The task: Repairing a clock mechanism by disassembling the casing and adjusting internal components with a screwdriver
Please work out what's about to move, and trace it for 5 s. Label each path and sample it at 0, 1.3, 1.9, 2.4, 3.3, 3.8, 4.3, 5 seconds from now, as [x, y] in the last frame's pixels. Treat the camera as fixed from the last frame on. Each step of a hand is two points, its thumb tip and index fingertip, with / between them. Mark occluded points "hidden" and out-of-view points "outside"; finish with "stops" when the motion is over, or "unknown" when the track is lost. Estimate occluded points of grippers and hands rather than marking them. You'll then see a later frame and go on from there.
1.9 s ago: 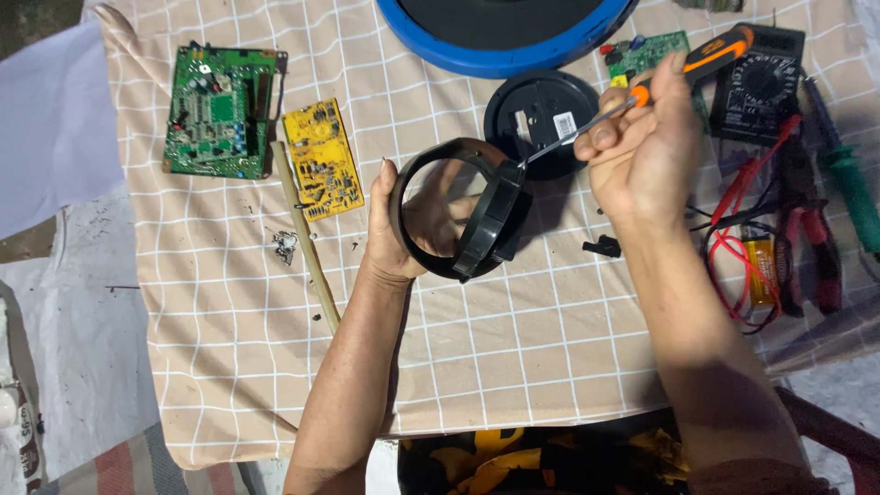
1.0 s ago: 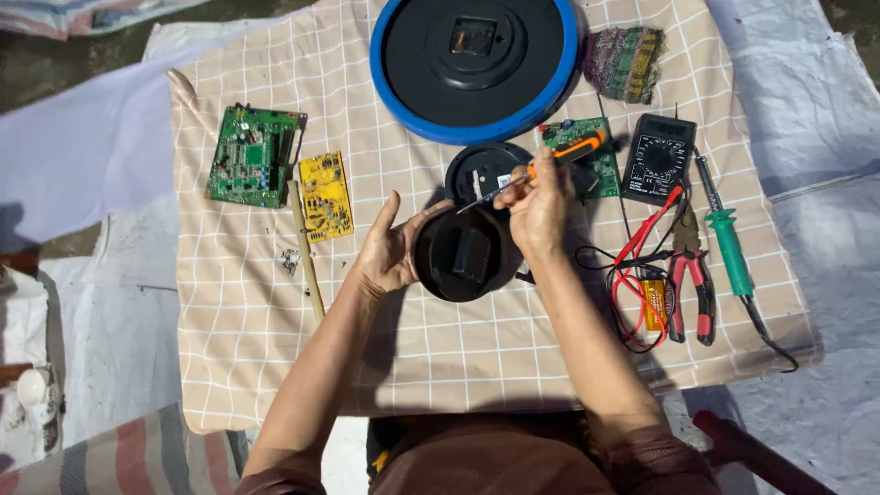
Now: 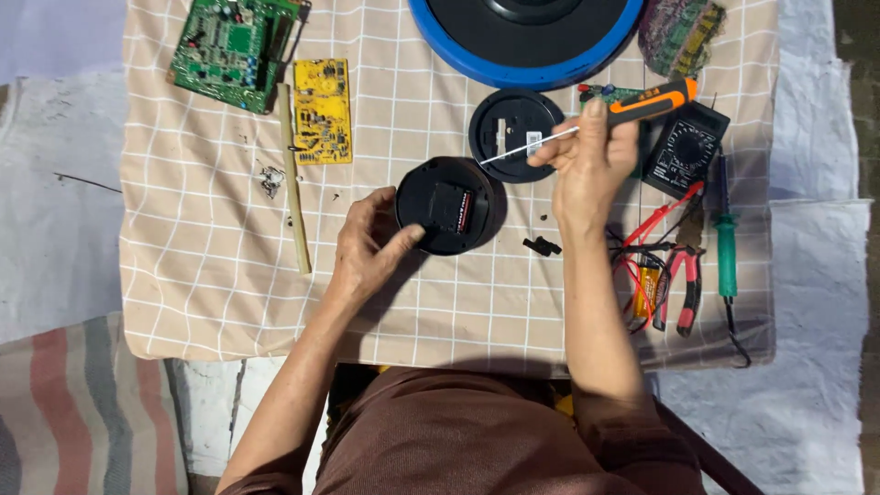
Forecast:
orange and black screwdriver: [605, 118] [569, 149] [533, 167] [565, 157] [524, 151] [561, 148] [531, 131] [504, 144]
left hand: [418, 230]/[389, 192] [470, 260]/[407, 171] [468, 259]/[396, 173] [466, 258]/[396, 172] [467, 257]/[399, 172] [464, 258]/[393, 171] stops
right hand: [602, 104]/[591, 116] [550, 150]/[549, 158] [500, 167]/[513, 172] [542, 157]/[544, 166] [499, 147]/[510, 158] [530, 150]/[536, 150] [500, 138]/[506, 146] [476, 149]/[482, 139]

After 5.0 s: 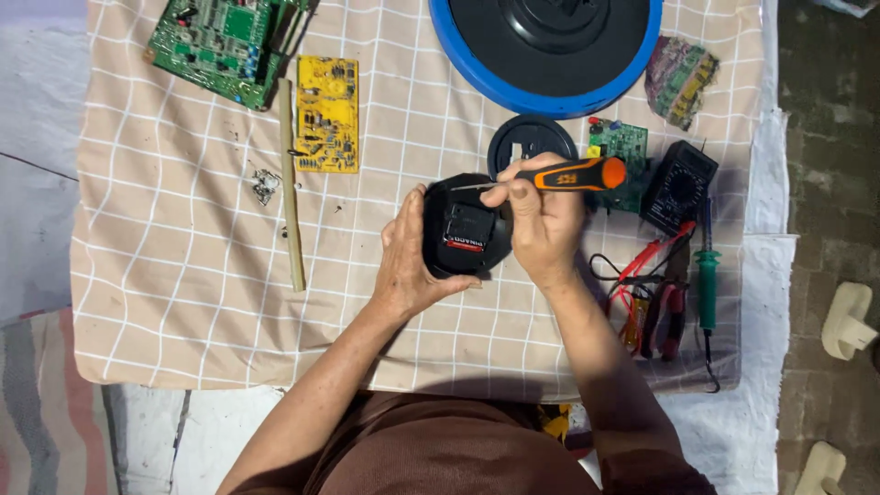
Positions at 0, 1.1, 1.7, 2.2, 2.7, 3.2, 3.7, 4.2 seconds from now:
orange and black screwdriver: [547, 179] [597, 266] [593, 271] [590, 272] [582, 269] [573, 235] [573, 205] [583, 211]
left hand: [477, 282]/[415, 193] [478, 284]/[420, 192] [479, 287]/[420, 191] [479, 288]/[421, 192] [481, 289]/[422, 191] [480, 287]/[423, 193] [482, 288]/[424, 192] [489, 291]/[445, 199]
right hand: [519, 181]/[522, 170] [575, 255]/[570, 253] [563, 264]/[572, 255] [560, 265]/[571, 254] [551, 265]/[562, 255] [547, 234]/[545, 233] [558, 200]/[553, 206] [573, 205]/[567, 210]

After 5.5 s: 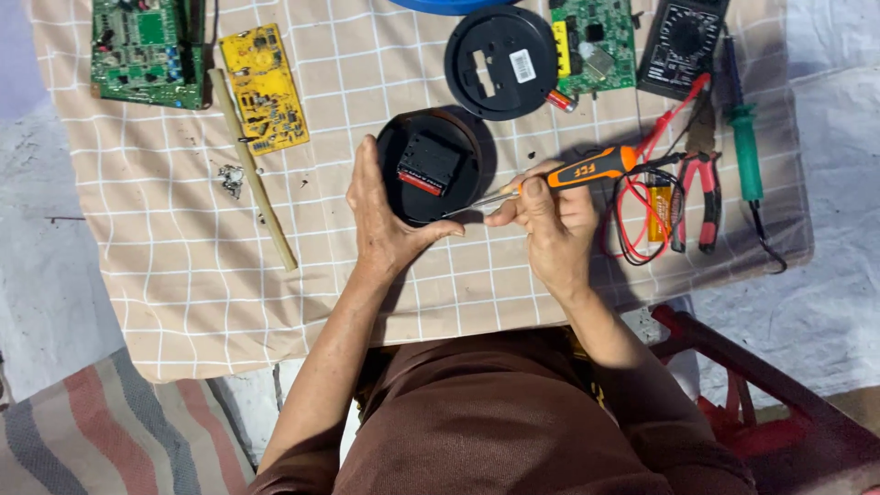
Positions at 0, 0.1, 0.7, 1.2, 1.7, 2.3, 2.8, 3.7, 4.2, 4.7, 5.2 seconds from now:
orange and black screwdriver: [557, 179] [583, 181] [534, 97] [428, 57] [524, 79] [531, 111] [525, 113] [706, 124] [667, 141] [651, 141] [655, 141]
round black clock casing with mechanism: [429, 165] [429, 167] [433, 169] [433, 171] [438, 160] [453, 142] [472, 138] [482, 137] [462, 153] stops
left hand: [464, 233]/[364, 144] [462, 231]/[362, 145] [461, 226]/[364, 146] [463, 230]/[369, 151] [463, 234]/[367, 148] [477, 223]/[394, 106] [478, 210]/[455, 63] [486, 208]/[465, 52] [437, 219]/[479, 77] [437, 220]/[484, 87] [437, 217]/[487, 82]
right hand: [540, 179]/[536, 176] [556, 183]/[555, 177] [498, 115]/[508, 109] [420, 100]/[460, 87] [493, 104]/[504, 103] [500, 131]/[508, 128] [500, 132]/[509, 136] [662, 123]/[659, 121] [640, 144]/[637, 149] [623, 144]/[620, 151] [625, 144]/[619, 152]

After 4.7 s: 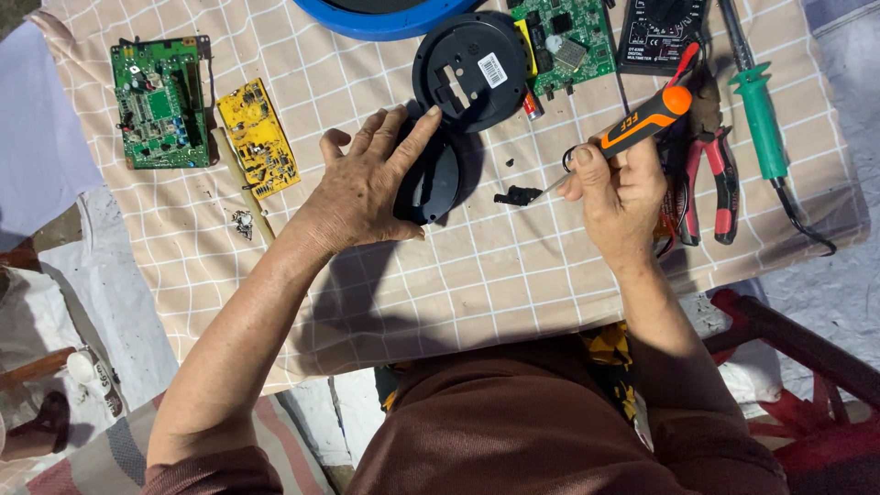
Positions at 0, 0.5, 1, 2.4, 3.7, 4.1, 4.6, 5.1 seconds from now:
orange and black screwdriver: [616, 138] [621, 137] [621, 136] [581, 109] [516, 106] [525, 104] [499, 166] [498, 195]
round black clock casing with mechanism: [428, 179] [428, 175] [427, 175] [405, 169] stops
left hand: [415, 243]/[435, 109] [414, 240]/[437, 104] [416, 240]/[435, 103] [425, 208]/[354, 144] [437, 231]/[346, 146] [439, 232]/[346, 146] [434, 249]/[332, 171] [433, 234]/[339, 172]
right hand: [585, 145]/[586, 152] [587, 144]/[585, 153] [589, 142]/[586, 151] [545, 114]/[555, 105] [489, 104]/[492, 100] [504, 105]/[505, 102] [470, 175]/[480, 164] [468, 201]/[480, 184]

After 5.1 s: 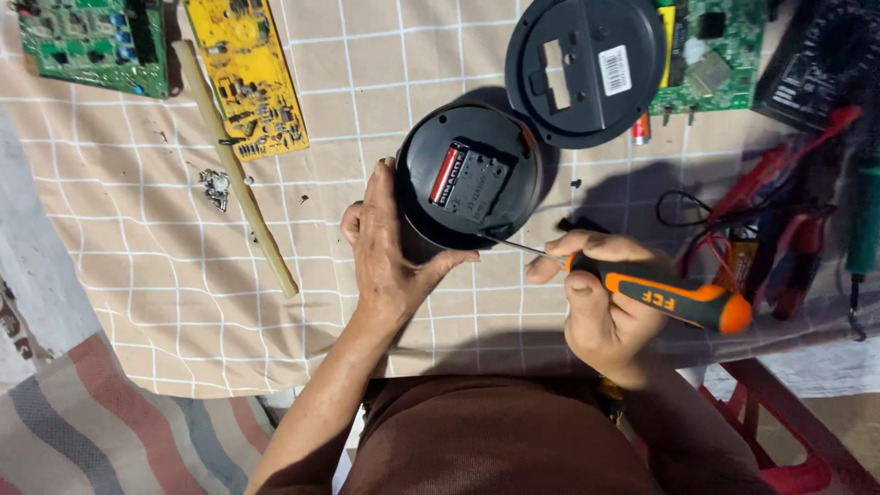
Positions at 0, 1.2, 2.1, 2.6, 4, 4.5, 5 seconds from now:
orange and black screwdriver: [619, 279] [606, 225] [588, 248] [619, 282] [567, 314] [658, 148] [675, 102]
round black clock casing with mechanism: [467, 179] [466, 191] [470, 198] [472, 197] [459, 179] [460, 183] [442, 157]
left hand: [480, 262]/[378, 167] [491, 271]/[393, 172] [493, 282]/[381, 184] [479, 274]/[421, 200] [425, 241]/[347, 108] [499, 259]/[356, 150] [459, 238]/[352, 108]
right hand: [576, 276]/[589, 250] [597, 229]/[586, 218] [605, 242]/[581, 238] [626, 282]/[612, 267] [546, 315]/[547, 292] [623, 143]/[635, 122] [632, 111]/[641, 79]

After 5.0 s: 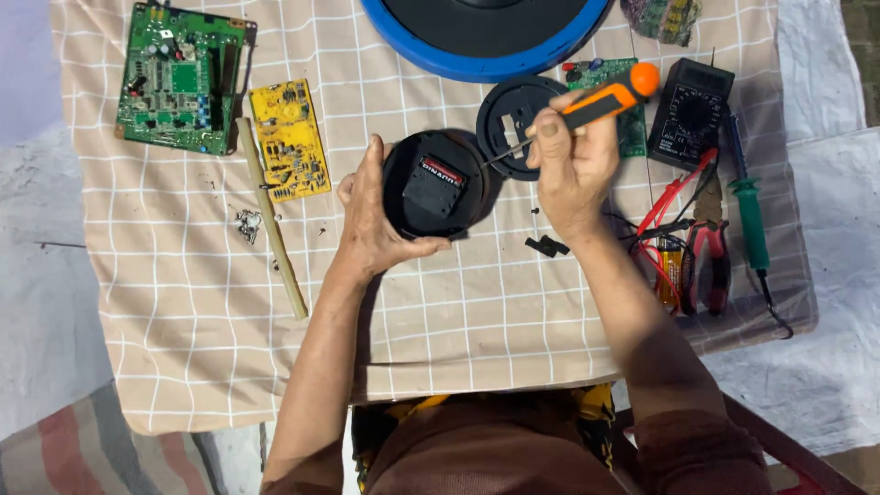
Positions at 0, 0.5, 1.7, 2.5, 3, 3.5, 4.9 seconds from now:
orange and black screwdriver: [575, 117] [503, 130] [561, 144] [572, 139] [540, 167] [565, 208] [530, 197]
round black clock casing with mechanism: [435, 186] [435, 195] [453, 203] [449, 198] [450, 200] [449, 194] [437, 183]
left hand: [448, 251]/[373, 144] [434, 264]/[378, 146] [452, 279]/[423, 167] [451, 277]/[401, 151] [455, 268]/[407, 155] [461, 258]/[403, 173] [457, 247]/[381, 158]
right hand: [551, 120]/[556, 110] [483, 156]/[491, 135] [537, 144]/[547, 127] [553, 142]/[552, 135] [520, 167]/[525, 162] [536, 207]/[527, 211] [518, 182]/[519, 188]

